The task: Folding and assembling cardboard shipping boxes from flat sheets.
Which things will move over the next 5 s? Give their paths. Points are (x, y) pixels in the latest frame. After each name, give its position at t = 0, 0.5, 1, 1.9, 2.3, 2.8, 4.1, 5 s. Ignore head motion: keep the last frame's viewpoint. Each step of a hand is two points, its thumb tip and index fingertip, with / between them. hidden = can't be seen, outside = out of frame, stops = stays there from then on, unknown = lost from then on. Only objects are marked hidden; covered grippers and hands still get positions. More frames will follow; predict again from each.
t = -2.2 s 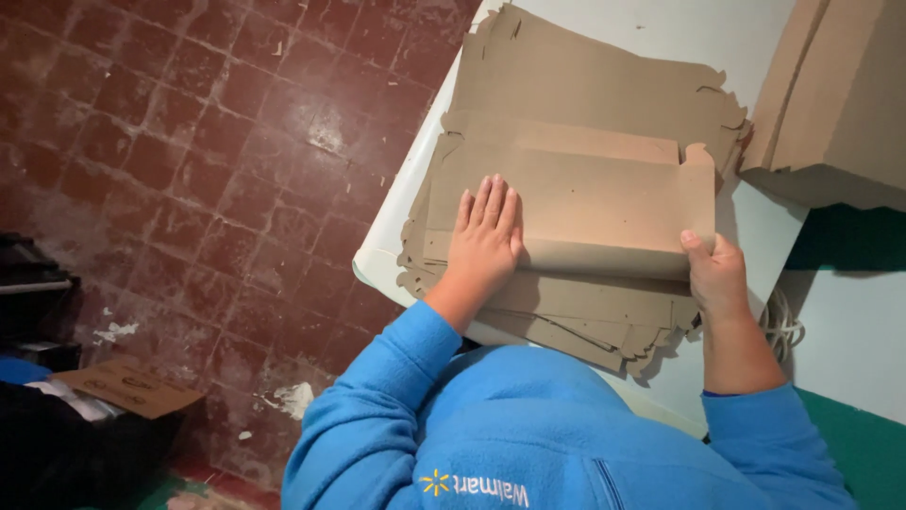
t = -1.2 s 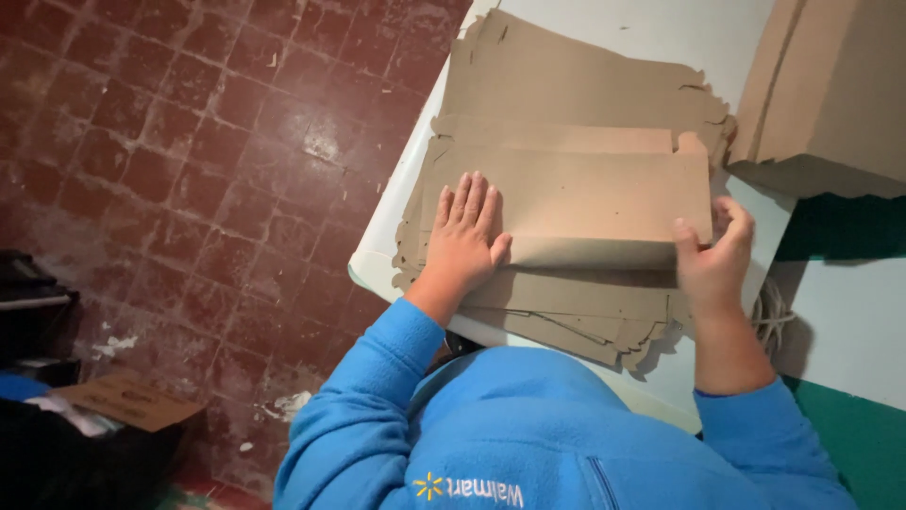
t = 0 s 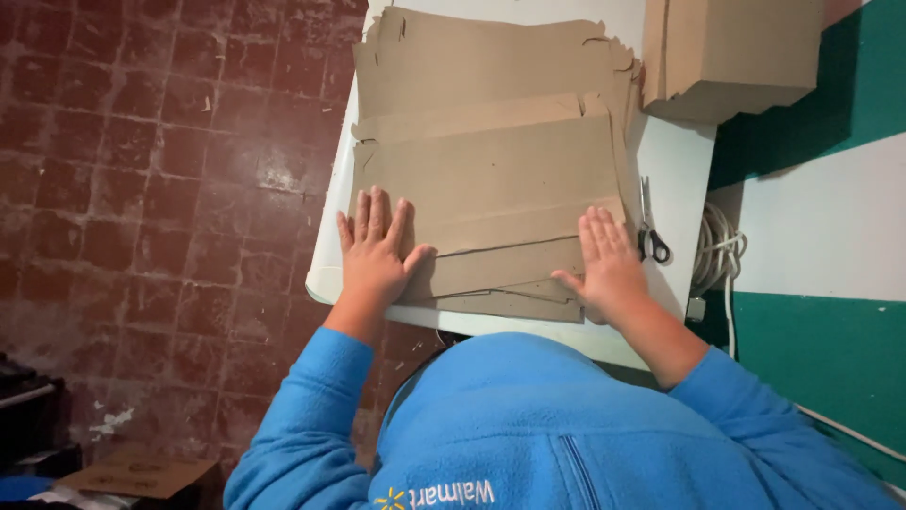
creased brown cardboard box blank: (488, 181) (485, 187) (479, 177) (482, 199) (483, 182) (338, 12) (463, 127) (444, 162)
left hand: (430, 248)/(406, 201) (400, 256)/(385, 216) (460, 239)/(458, 200) (431, 277)/(385, 214) (441, 234)/(443, 210) (290, 103)/(291, 86) (436, 191)/(419, 125) (433, 270)/(439, 239)
right hand: (554, 277)/(584, 219) (566, 275)/(600, 220) (472, 303)/(470, 246) (585, 234)/(614, 196) (657, 178)/(643, 177) (515, 161)/(504, 139) (537, 181)/(535, 174) (473, 226)/(457, 188)

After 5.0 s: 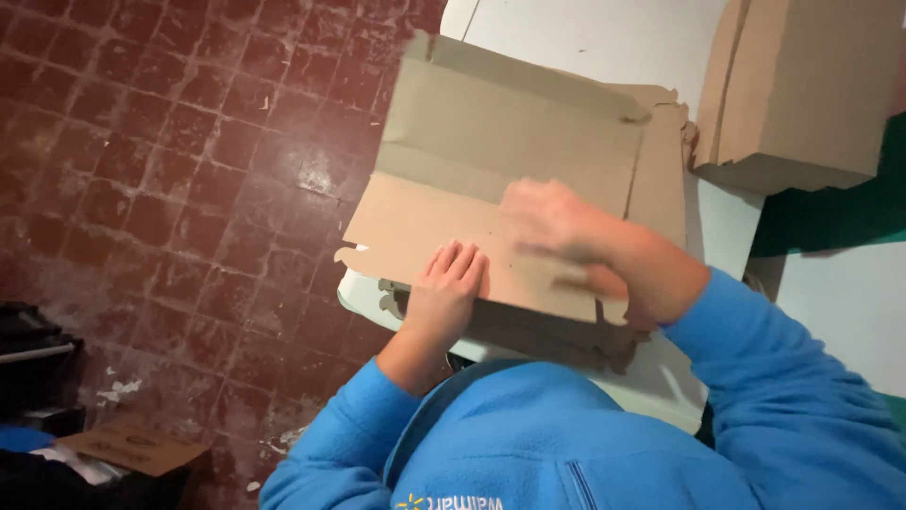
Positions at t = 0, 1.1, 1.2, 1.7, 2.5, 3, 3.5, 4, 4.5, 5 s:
creased brown cardboard box blank: (498, 181) (498, 158) (500, 156) (498, 155) (492, 152) (478, 154) (480, 156) (507, 170) (538, 164) (534, 153)
left hand: (474, 282)/(484, 253) (489, 251)/(471, 251) (489, 251)/(468, 247) (429, 247)/(412, 239) (518, 254)/(512, 238) (493, 248)/(479, 247) (485, 269)/(474, 255) (433, 240)/(433, 245) (434, 256)/(443, 238) (460, 280)/(446, 277)
right hand: (518, 245)/(506, 207) (517, 246)/(538, 243) (512, 242)/(537, 237) (581, 233)/(576, 215) (605, 266)/(616, 227) (584, 265)/(589, 254) (607, 249)/(601, 227) (575, 260)/(545, 240) (518, 298)/(499, 271) (528, 273)/(535, 262)

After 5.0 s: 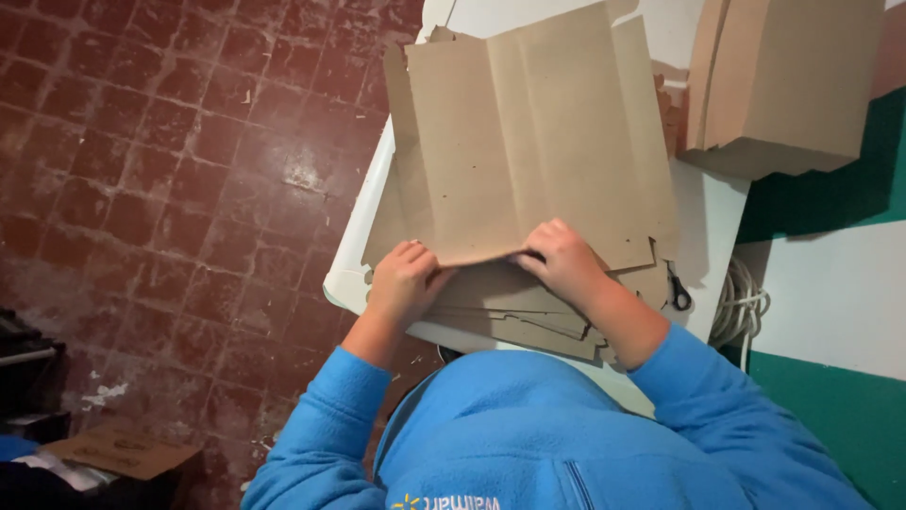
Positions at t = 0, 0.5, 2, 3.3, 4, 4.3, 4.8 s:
creased brown cardboard box blank: (524, 142) (522, 139) (509, 148) (491, 146) stops
left hand: (451, 272)/(436, 269) (475, 254)/(443, 250) (482, 250)/(464, 246) (522, 256)/(499, 237) (508, 244)/(484, 233) stops
right hand: (519, 264)/(526, 253) (489, 253)/(523, 230) (507, 259)/(529, 238) (544, 256)/(573, 250) (613, 267)/(606, 254) (593, 282)/(600, 266) (582, 256)/(610, 252)

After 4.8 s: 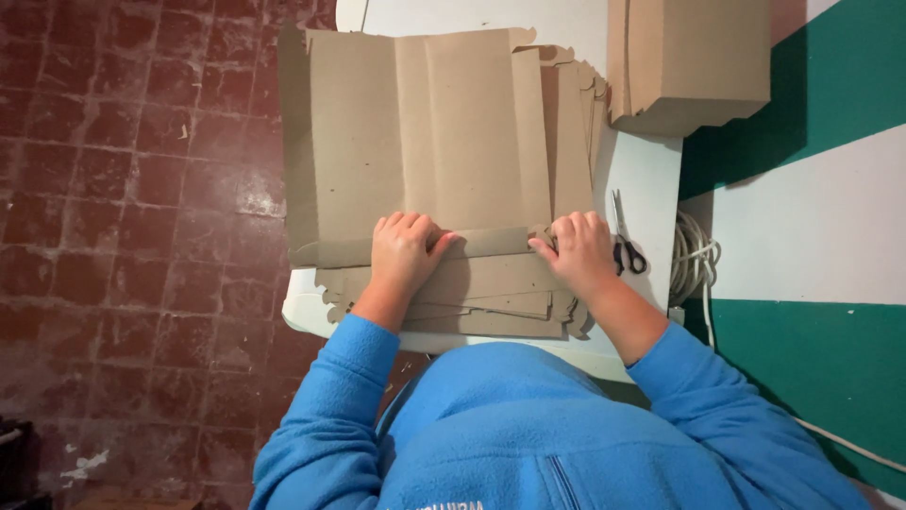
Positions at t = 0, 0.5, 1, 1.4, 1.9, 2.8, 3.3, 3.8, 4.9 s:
creased brown cardboard box blank: (418, 144) (418, 148) (468, 139) (475, 122) (440, 152) (381, 122) (387, 122) (405, 124) (422, 97)
black-handled scissors: (621, 239) (621, 239) (621, 239) (621, 239) (621, 239) (622, 240) (625, 248) (635, 241) (503, 256)
left hand: (454, 236)/(430, 242) (453, 238)/(433, 241) (424, 229)/(393, 203) (398, 222)/(409, 211) (357, 218)/(334, 204) (417, 220)/(428, 222) (421, 225)/(434, 228) (427, 229)/(440, 232) (433, 237)/(455, 240)
right hand: (533, 242)/(558, 234) (556, 221)/(562, 215) (560, 184)/(552, 182) (506, 233)/(496, 214) (534, 198)/(531, 195) (618, 268)/(637, 269) (633, 271)/(645, 266) (645, 264)/(657, 257) (508, 283)/(507, 289)

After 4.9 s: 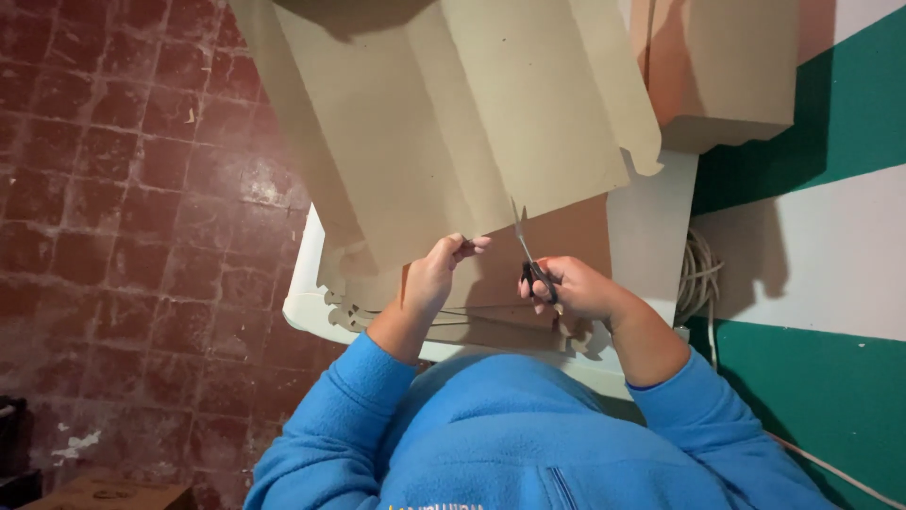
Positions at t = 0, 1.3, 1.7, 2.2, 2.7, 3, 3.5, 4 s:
creased brown cardboard box blank: (453, 99) (451, 102) (450, 103) (452, 106) (455, 106) (442, 101) (470, 112) (471, 111)
black-handled scissors: (529, 261) (529, 262) (532, 262) (531, 260) (529, 260) (524, 291) (503, 276) (505, 274)
right hand: (528, 288)/(525, 295) (526, 290)/(527, 293) (528, 292)/(533, 294) (528, 289)/(536, 294) (524, 288)/(532, 291) (520, 310)/(521, 307) (503, 305)/(508, 309) (501, 302)/(509, 307)

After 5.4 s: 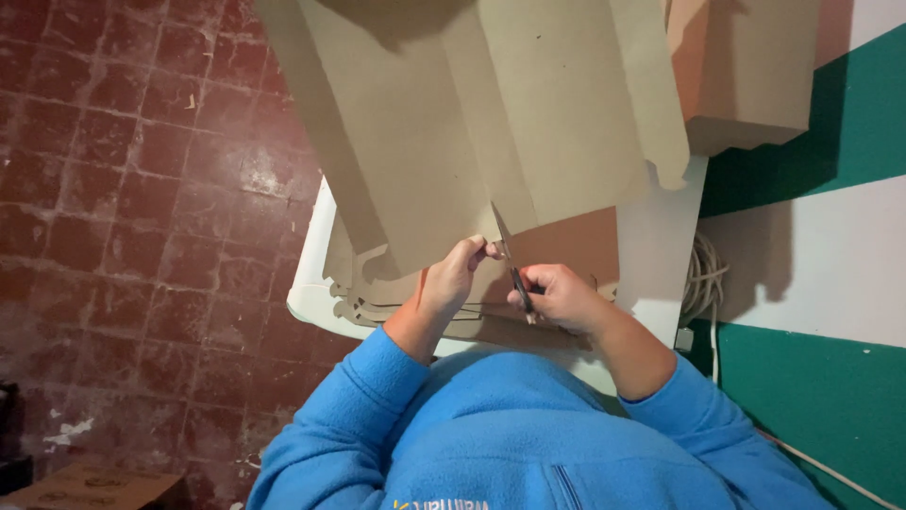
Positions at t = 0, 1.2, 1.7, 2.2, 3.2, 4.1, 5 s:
creased brown cardboard box blank: (478, 111) (479, 132) (483, 141) (483, 144) (477, 139) (477, 150) (472, 150)
black-handled scissors: (512, 264) (654, 259) stops
left hand: (474, 239)/(488, 248) (478, 239)/(489, 237) (425, 258)/(381, 220) (439, 248)/(406, 245) (465, 226)/(446, 230) (467, 246)/(440, 237) (460, 246)/(437, 234)
right hand: (511, 295)/(524, 303) (535, 259)/(533, 224) (489, 256)/(475, 243) (452, 244)/(476, 228) (492, 279)/(495, 232) (482, 243)/(504, 234) (480, 247)/(510, 241)

